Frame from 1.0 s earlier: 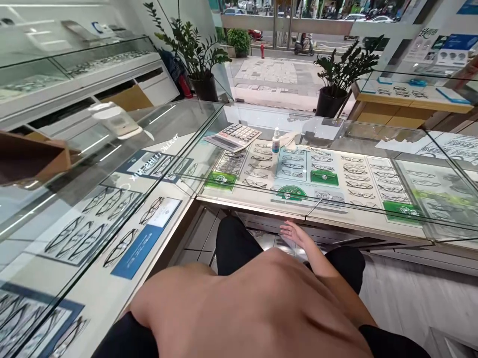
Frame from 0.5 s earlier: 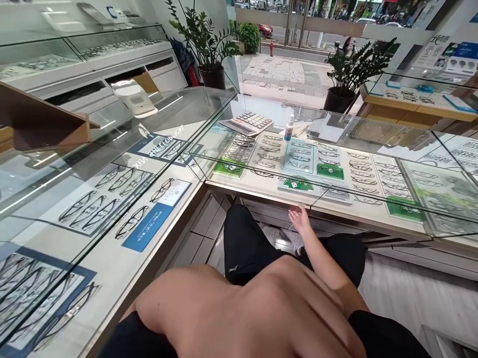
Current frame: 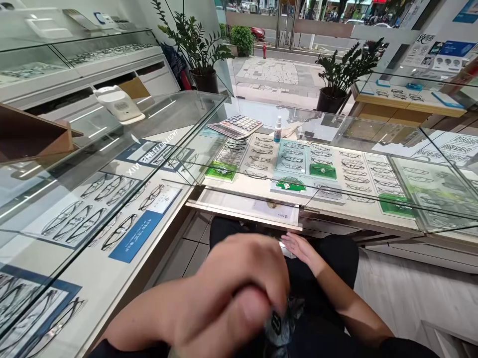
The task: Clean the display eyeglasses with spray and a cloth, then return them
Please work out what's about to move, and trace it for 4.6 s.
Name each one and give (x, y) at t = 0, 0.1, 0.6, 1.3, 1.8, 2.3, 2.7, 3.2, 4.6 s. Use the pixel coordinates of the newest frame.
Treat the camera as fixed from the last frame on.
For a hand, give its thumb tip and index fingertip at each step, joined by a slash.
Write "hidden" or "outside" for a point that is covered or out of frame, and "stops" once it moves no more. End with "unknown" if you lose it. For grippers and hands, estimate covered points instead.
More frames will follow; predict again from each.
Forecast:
thin metal-rimmed eyeglasses: (291, 170) (291, 170) (291, 170) (290, 170) (275, 203) (304, 170) stops
dark-rimmed eyeglasses: (291, 160) (291, 160) (291, 160) (291, 160) (291, 160) (291, 160) (291, 160) (291, 160) (286, 173)
left hand: (268, 312)/(291, 310) (244, 215)/(255, 221) (228, 185)/(225, 194) (231, 193)/(226, 204) (222, 197)/(222, 204) (229, 204)/(220, 219) (259, 206)/(257, 213) (286, 175)/(285, 175) (284, 177)/(283, 177)
right hand: (287, 231)/(288, 235) (300, 239)/(300, 240) (295, 203)/(293, 207) (286, 183)/(283, 185) (285, 198)/(286, 202) (316, 166)/(316, 170) (315, 167)/(314, 168) (348, 171)/(348, 169) (347, 168)/(347, 168)

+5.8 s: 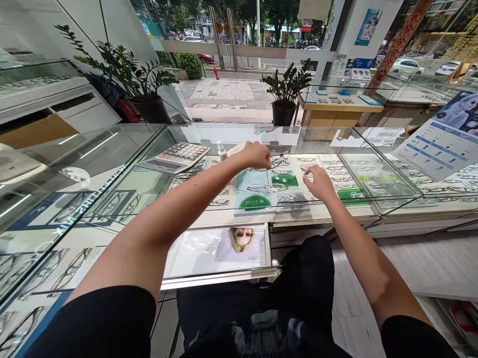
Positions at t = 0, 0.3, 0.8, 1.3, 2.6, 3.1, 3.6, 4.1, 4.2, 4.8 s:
dark-rimmed eyeglasses: (275, 162) (275, 168) (271, 174) (262, 177) stops
thin light-framed eyeglasses: hidden hidden hidden hidden hidden hidden (252, 178) (246, 220) (246, 223) (251, 220)
left hand: (268, 167)/(264, 166) (270, 174)/(266, 172) (269, 177)/(268, 174) (264, 238)/(265, 246) unknown

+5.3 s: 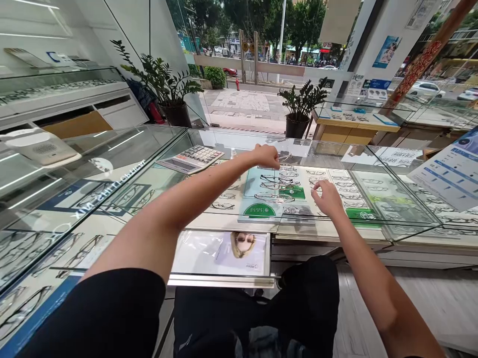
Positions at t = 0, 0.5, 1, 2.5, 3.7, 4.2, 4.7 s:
white display drawer: (218, 256) (218, 256) (218, 256) (214, 244) (221, 230) stops
thin metal-rimmed eyeglasses: (270, 198) (270, 198) (270, 198) (270, 198) (280, 201) (279, 191) (278, 149)
thin light-framed eyeglasses: (282, 158) (284, 168) (282, 167) (270, 173) stops
left hand: (274, 169)/(274, 169) (276, 172)/(275, 171) (277, 168)/(277, 168) (190, 230)/(213, 241) (274, 199)/(275, 196) (279, 190)/(277, 191) (277, 142)/(273, 147)
right hand: (313, 190)/(315, 191) (313, 190)/(314, 191) (313, 190)/(314, 191) (314, 193)/(315, 192) (314, 192)/(315, 191) (314, 189)/(314, 191) (272, 150)/(275, 151)

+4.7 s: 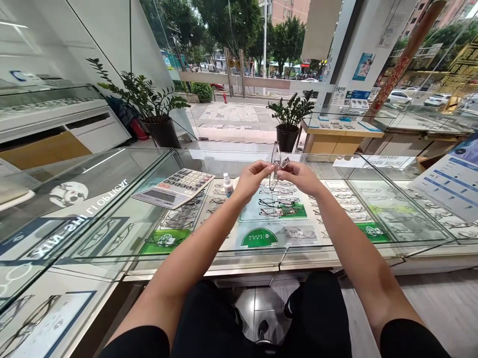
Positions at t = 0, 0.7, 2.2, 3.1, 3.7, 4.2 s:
thin metal-rimmed eyeglasses: (276, 167) (271, 168) (274, 168) (282, 167) (279, 169) (271, 185)
small spray bottle: (228, 185) (228, 185) (228, 185) (228, 185) (252, 168) (254, 172)
left hand: (279, 167)/(273, 170) (274, 168)/(269, 173) (263, 165)/(265, 171) (239, 187)/(229, 179) (255, 151)/(257, 166) (255, 156)/(253, 183)
right hand: (274, 176)/(276, 174) (293, 162)/(300, 149) (275, 174)/(272, 165) (281, 172)/(278, 164) (282, 169)/(279, 168) (270, 187)/(265, 188)

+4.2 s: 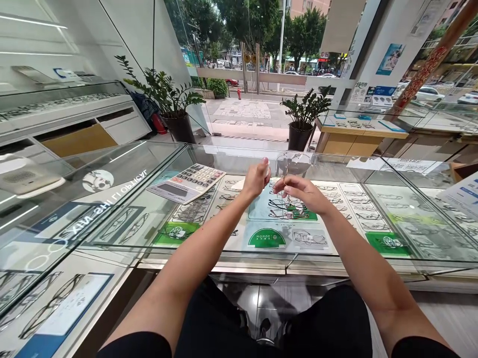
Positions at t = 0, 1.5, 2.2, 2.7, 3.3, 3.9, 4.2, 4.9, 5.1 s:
thin metal-rimmed eyeglasses: (283, 186) (295, 172) stops
small spray bottle: (266, 171) (244, 158) (238, 166) stops
cream cleaning cloth: (254, 180) (254, 180) (254, 180) (254, 180) (259, 175) (257, 175) (257, 176) (265, 187) (268, 188)
left hand: (268, 155)/(264, 182) (250, 147)/(251, 159) (244, 168)/(242, 164) (248, 154)/(242, 145) (259, 178)/(260, 172) (263, 152)/(265, 164) (260, 148)/(257, 167) (281, 161)/(271, 175) (285, 166)/(276, 174)
right hand: (283, 188)/(277, 189) (300, 168)/(292, 167) (298, 169)/(291, 168) (298, 168)/(292, 168) (298, 169)/(292, 168) (298, 169)/(292, 168) (298, 169)/(292, 168) (301, 168)/(294, 168) (303, 168)/(295, 167)

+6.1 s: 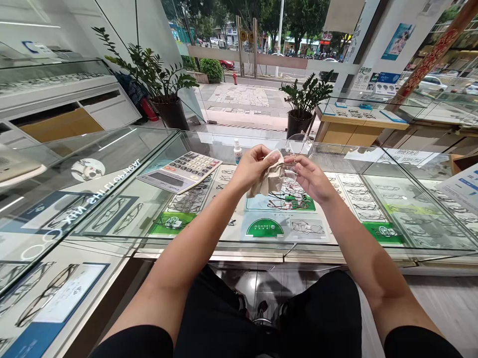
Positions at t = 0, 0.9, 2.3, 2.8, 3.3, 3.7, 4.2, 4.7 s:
thin metal-rimmed eyeglasses: (288, 163) (293, 162) (293, 163) (297, 163) (298, 162) (297, 163) (295, 162) (291, 161)
cream cleaning cloth: (270, 176) (276, 184) (289, 184) (291, 185) (289, 185) (289, 185) (292, 181) (287, 181)
left hand: (284, 153)/(271, 160) (288, 160)/(284, 166) (296, 168)/(290, 179) (299, 177)/(292, 181) (302, 180)/(294, 176) (302, 176)/(293, 175) (302, 173)/(294, 171) (297, 165)/(291, 164)
right hand: (295, 164)/(286, 163) (300, 162)/(291, 158) (299, 162)/(291, 160) (301, 161)/(292, 161) (302, 156)/(292, 159) (299, 157)/(288, 159) (297, 160)/(284, 161) (294, 164)/(281, 160)

